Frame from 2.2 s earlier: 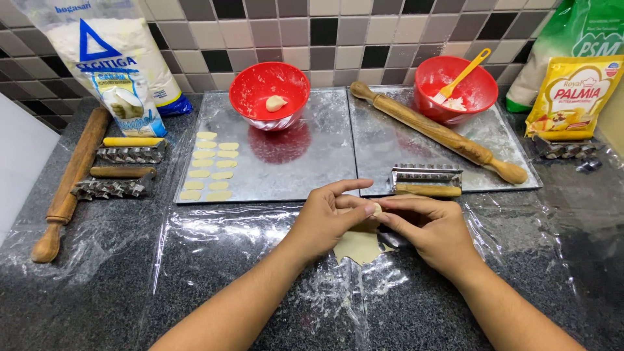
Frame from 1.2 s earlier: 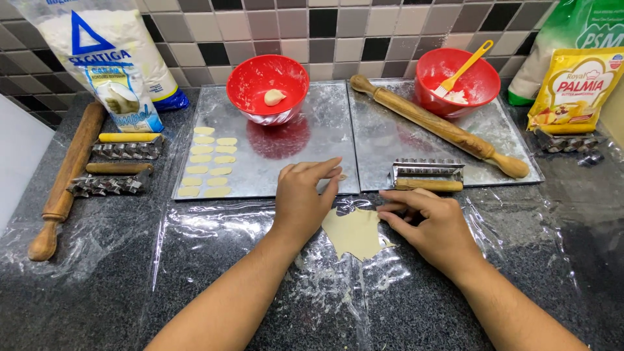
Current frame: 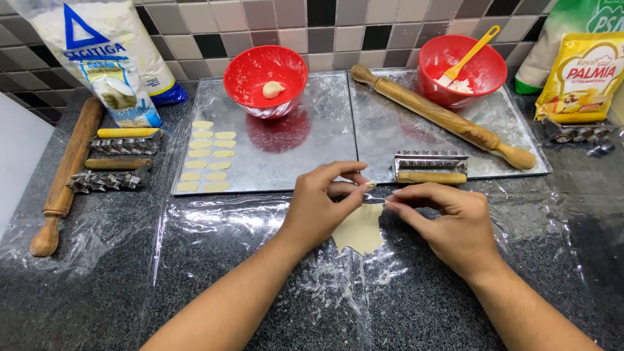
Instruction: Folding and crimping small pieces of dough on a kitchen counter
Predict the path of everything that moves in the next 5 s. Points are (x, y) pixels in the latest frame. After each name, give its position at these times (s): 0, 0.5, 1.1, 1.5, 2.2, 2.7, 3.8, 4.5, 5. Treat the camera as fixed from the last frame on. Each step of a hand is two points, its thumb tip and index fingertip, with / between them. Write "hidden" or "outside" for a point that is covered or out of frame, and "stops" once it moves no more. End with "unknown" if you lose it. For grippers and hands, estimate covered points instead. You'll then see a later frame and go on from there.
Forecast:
flat ragged dough sheet: (358, 229) (358, 229) (358, 229) (358, 229) (358, 229) (358, 229) (394, 244) (370, 232) (356, 246)
small round lump of dough scraps: (370, 185) (385, 201) (376, 196) (383, 200) (343, 169) (346, 164) stops
left hand: (364, 192)/(366, 165) (382, 209)/(385, 175) (373, 199)/(372, 166) (383, 209)/(379, 169) (336, 170)/(338, 156) (341, 172)/(350, 151) (377, 195)/(397, 211) (378, 204)/(369, 219) (367, 229)/(359, 237)
right hand: (392, 206)/(394, 196) (388, 204)/(395, 187) (392, 209)/(408, 146) (383, 206)/(387, 186) (407, 216)/(417, 233) (373, 212)/(370, 182) (410, 220)/(414, 174) (404, 216)/(393, 191) (367, 255)/(364, 257)

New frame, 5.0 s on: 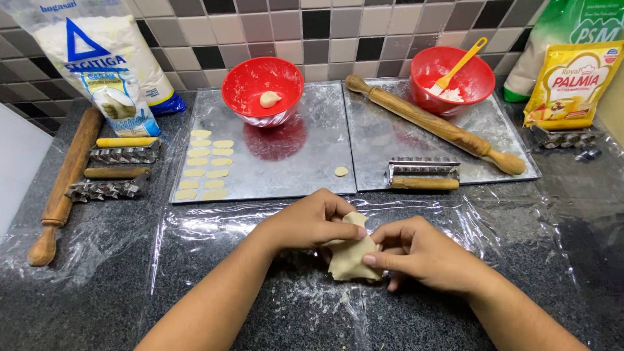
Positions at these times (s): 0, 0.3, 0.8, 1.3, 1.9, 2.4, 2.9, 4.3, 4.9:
flat ragged dough sheet: (352, 252) (353, 236) stops
metal roller cutter with wooden handle: (424, 175) (424, 175) (424, 175) (424, 160) (402, 232) (400, 233) (399, 233) (400, 234) (390, 232)
left hand: (363, 235)/(355, 242) (350, 217)/(337, 224) (349, 202)/(351, 194) (366, 234)/(375, 230) (370, 235)/(373, 222) (366, 237)/(373, 225) (365, 237)/(374, 225) (374, 255)/(371, 228) (343, 199)/(355, 191)
right hand: (364, 261)/(361, 262) (365, 240)/(364, 241) (396, 202)/(397, 200) (424, 175)/(418, 159) (390, 234)/(382, 226) (390, 234)/(382, 227) (386, 237)/(382, 218) (380, 233)/(381, 226) (380, 230)/(383, 233)

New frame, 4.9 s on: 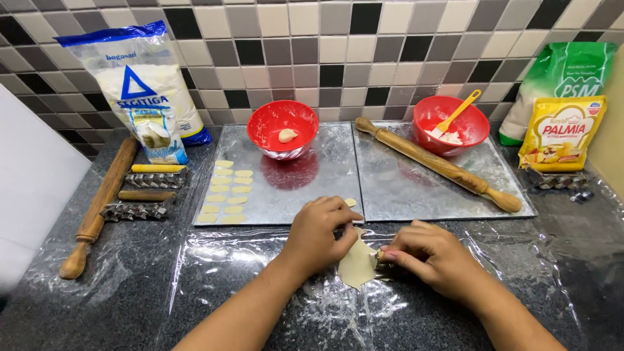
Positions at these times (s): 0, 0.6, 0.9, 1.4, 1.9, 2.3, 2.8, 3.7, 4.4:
metal roller cutter with wooden handle: (395, 258) (419, 201) (414, 205) (421, 203) stops
small oval dough piece: hidden (380, 266) (380, 266) (380, 266) (380, 266) (381, 267) (389, 252) (388, 248) (391, 235)
left hand: (351, 227)/(362, 220) (347, 220)/(346, 214) (347, 231)/(350, 213) (365, 232)/(372, 214) (376, 256)/(388, 214) (372, 251)/(383, 212) (380, 273)/(379, 258) (380, 274)/(381, 260) (380, 260)/(379, 251)
right hand: (385, 257)/(388, 260) (408, 213)/(403, 202) (404, 217)/(401, 209) (377, 255)/(373, 221) (380, 249)/(384, 213) (381, 275)/(373, 227) (390, 256)/(388, 221) (393, 249)/(390, 242) (392, 238)/(390, 228)

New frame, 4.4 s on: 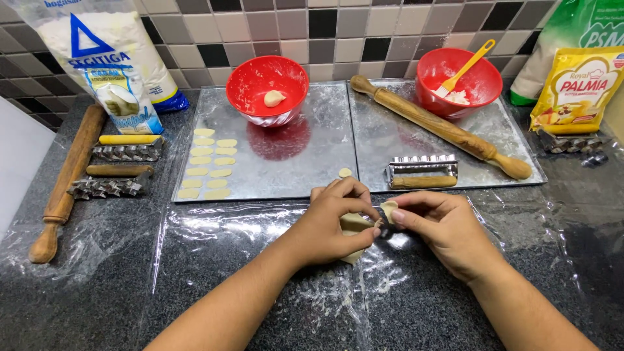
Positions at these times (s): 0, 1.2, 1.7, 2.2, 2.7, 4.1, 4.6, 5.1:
small oval dough piece: (389, 210) (385, 218) (385, 222) (383, 218) (384, 217) (386, 217) (388, 218) (395, 211)
left hand: (377, 236)/(376, 226) (375, 219)/(376, 212) (379, 228)/(378, 218) (376, 227)/(375, 223) (376, 232)/(374, 226) (373, 217)/(375, 212) (379, 216)/(379, 209) (369, 213)/(367, 210)

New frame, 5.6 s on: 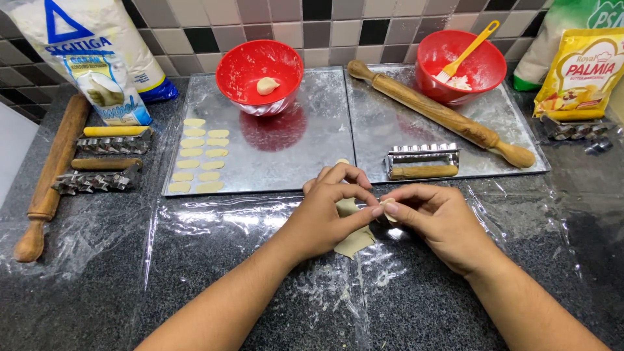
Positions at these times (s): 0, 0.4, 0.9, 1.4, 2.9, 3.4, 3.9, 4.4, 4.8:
small oval dough piece: (389, 209) (392, 205) (392, 202) (390, 208) (379, 203) (370, 193) (270, 156) (241, 123) (224, 122)
left hand: (379, 213)/(377, 207) (369, 195)/(371, 193) (368, 203)/(366, 202) (375, 218)/(376, 205) (370, 202)/(367, 173) (356, 189)/(348, 165) (264, 148)/(248, 115) (235, 119)/(204, 85) (209, 114)/(179, 94)
right hand: (385, 206)/(383, 199) (390, 200)/(386, 194) (393, 194)/(388, 191) (390, 208)/(385, 199) (387, 211)/(387, 173) (384, 200)/(390, 183) (377, 204)/(378, 187) (382, 200)/(381, 189) (383, 201)/(380, 191)

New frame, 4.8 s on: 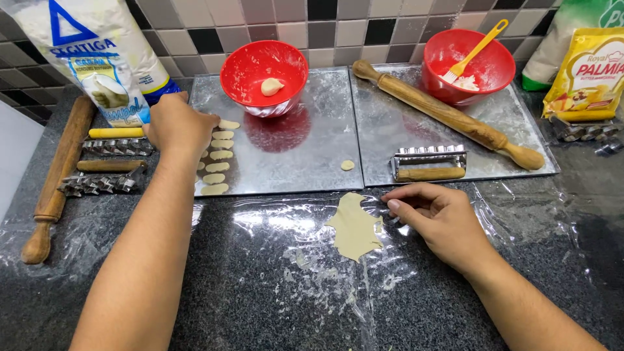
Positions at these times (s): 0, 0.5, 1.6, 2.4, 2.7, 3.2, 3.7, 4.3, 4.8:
small round lump of dough scraps: (347, 165) (347, 165) (347, 165) (347, 165) (347, 165) (347, 165) (347, 165) (353, 174) (361, 192)
left hand: (213, 116)/(183, 96) (207, 119)/(177, 96) (346, 198)/(344, 176) (355, 198)/(358, 169) (355, 199)/(354, 166) (354, 198)/(353, 165) (352, 198)/(350, 164) (356, 200)/(359, 182) (360, 200)/(359, 175)
right hand: (389, 205)/(387, 194) (391, 204)/(388, 195) (384, 213)/(383, 205) (405, 207)/(409, 208) (385, 234)/(378, 237) (392, 239)/(384, 232) (402, 217)/(395, 206) (388, 214)/(386, 207) (380, 217)/(383, 212)

